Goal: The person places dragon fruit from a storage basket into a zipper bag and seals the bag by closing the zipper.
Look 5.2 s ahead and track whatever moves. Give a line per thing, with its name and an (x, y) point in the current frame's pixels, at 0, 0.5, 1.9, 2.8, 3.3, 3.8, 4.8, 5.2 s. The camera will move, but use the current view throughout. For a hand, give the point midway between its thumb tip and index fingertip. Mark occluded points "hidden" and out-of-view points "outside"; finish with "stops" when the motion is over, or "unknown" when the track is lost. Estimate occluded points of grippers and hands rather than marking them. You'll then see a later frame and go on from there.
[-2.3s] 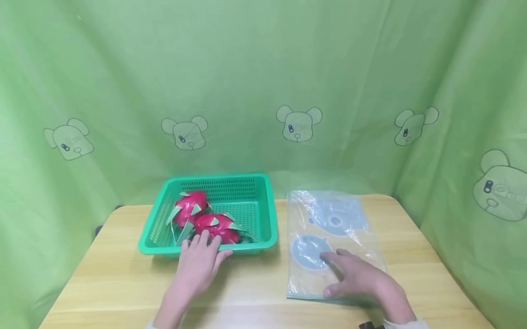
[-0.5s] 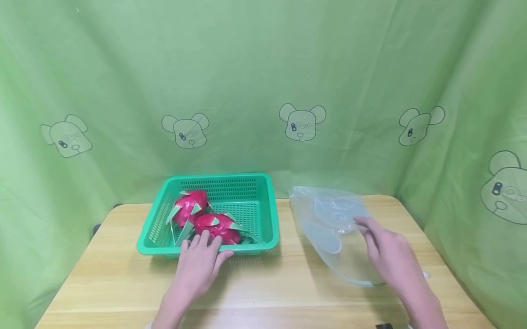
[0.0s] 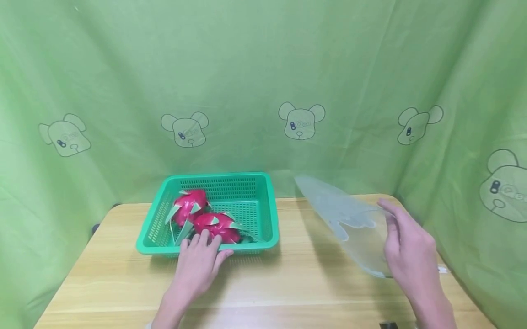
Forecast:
clear plastic zipper bag: (361, 227) (375, 226) (396, 221) (375, 212) (351, 209) (339, 215) (332, 227) (327, 226)
left hand: (240, 248) (239, 247) (240, 246) (240, 247) (246, 242) (314, 221) (303, 213) (305, 209)
right hand: (395, 207) (426, 203) (454, 206) (424, 192) (388, 192) (372, 196) (378, 202) (364, 201)

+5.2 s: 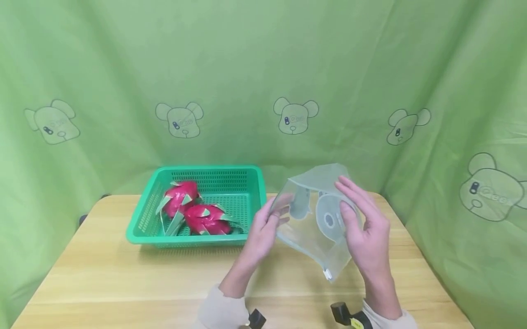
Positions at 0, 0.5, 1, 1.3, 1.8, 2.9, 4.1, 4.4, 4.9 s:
clear plastic zipper bag: (317, 218) (323, 216) (318, 213) (316, 214) (318, 217) (327, 209) stops
left hand: (297, 201) (292, 198) (287, 193) (291, 192) (294, 192) (266, 197) (262, 214) (256, 227) (250, 226)
right hand: (353, 194) (373, 183) (359, 167) (348, 171) (347, 173) (358, 165) stops

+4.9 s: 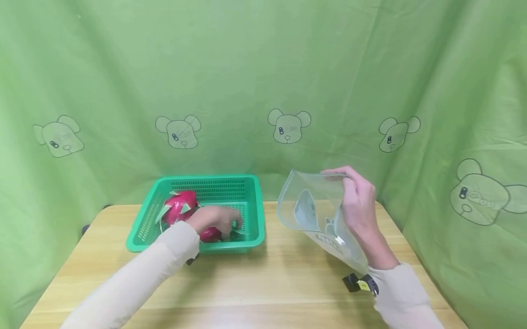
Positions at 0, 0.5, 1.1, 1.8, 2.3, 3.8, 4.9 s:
clear plastic zipper bag: (321, 216) (321, 217) (324, 218) (322, 219) (324, 223) (324, 226) (335, 235)
red dragon fruit: (208, 231) (208, 228) (205, 228) (206, 224) (205, 225) (200, 221) (188, 204)
left hand: (246, 233) (246, 227) (243, 218) (235, 209) (235, 209) (217, 205) (189, 194)
right hand: (348, 174) (348, 175) (351, 176) (347, 177) (351, 180) (350, 183) (348, 190)

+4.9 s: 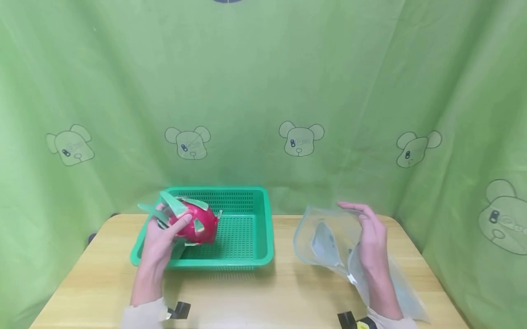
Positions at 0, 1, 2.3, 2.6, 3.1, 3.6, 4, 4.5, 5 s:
red dragon fruit: (194, 222) (189, 207) (193, 205) (196, 206) (200, 207) (206, 208) (212, 210) (214, 214) (222, 213)
left hand: (197, 206) (183, 196) (186, 194) (188, 194) (192, 193) (198, 194) (206, 199) (212, 199) (220, 200)

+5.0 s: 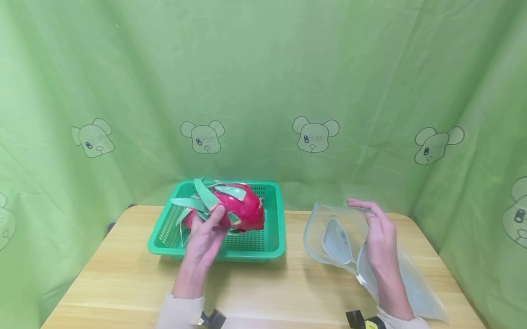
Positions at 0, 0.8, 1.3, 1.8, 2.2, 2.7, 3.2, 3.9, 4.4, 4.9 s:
red dragon fruit: (236, 207) (246, 209) (254, 212) (260, 211) (273, 211) (278, 207) (283, 207) (290, 212) (298, 216) (303, 222)
left hand: (233, 194) (239, 198) (249, 204) (255, 205) (267, 203) (273, 202) (277, 199) (284, 205) (290, 207) (298, 211)

